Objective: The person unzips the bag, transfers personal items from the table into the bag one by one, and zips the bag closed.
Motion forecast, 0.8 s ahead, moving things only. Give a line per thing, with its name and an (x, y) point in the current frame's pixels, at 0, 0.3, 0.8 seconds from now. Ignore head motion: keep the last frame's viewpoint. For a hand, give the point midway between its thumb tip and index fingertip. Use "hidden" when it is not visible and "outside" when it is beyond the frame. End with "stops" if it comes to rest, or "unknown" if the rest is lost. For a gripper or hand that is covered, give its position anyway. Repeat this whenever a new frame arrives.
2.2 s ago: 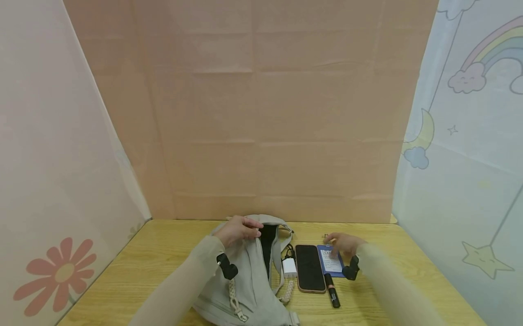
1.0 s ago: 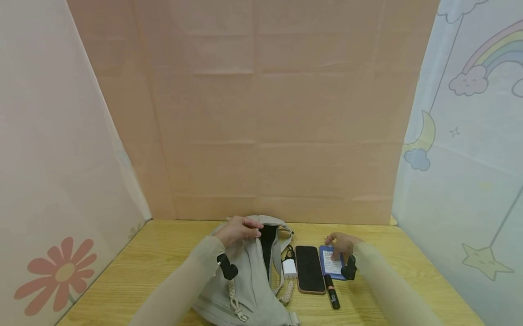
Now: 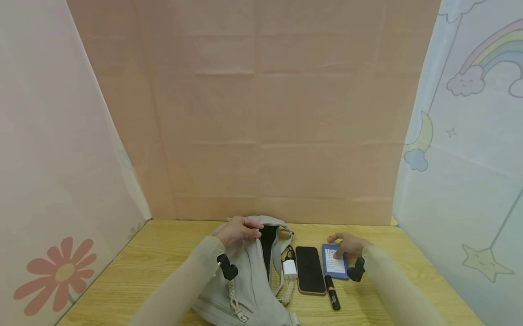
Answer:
blue ID badge holder: (335, 261) (336, 261) (337, 250)
right hand: (338, 254) (339, 253) (339, 242)

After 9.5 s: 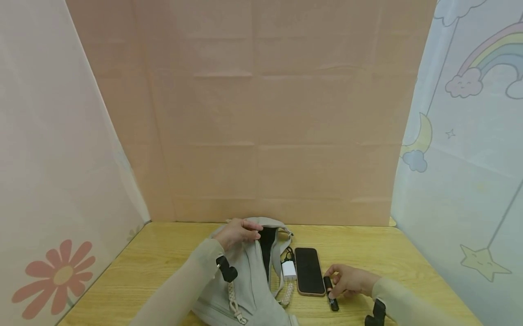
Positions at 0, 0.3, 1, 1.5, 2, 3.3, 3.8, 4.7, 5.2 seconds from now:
black cosmetic tube: (331, 293) (336, 293) (329, 279) (307, 252) (285, 244) hidden hidden hidden hidden
right hand: (333, 292) (336, 294) (328, 275) (309, 249) (288, 239) (260, 248) (260, 248) (255, 249) (254, 248)

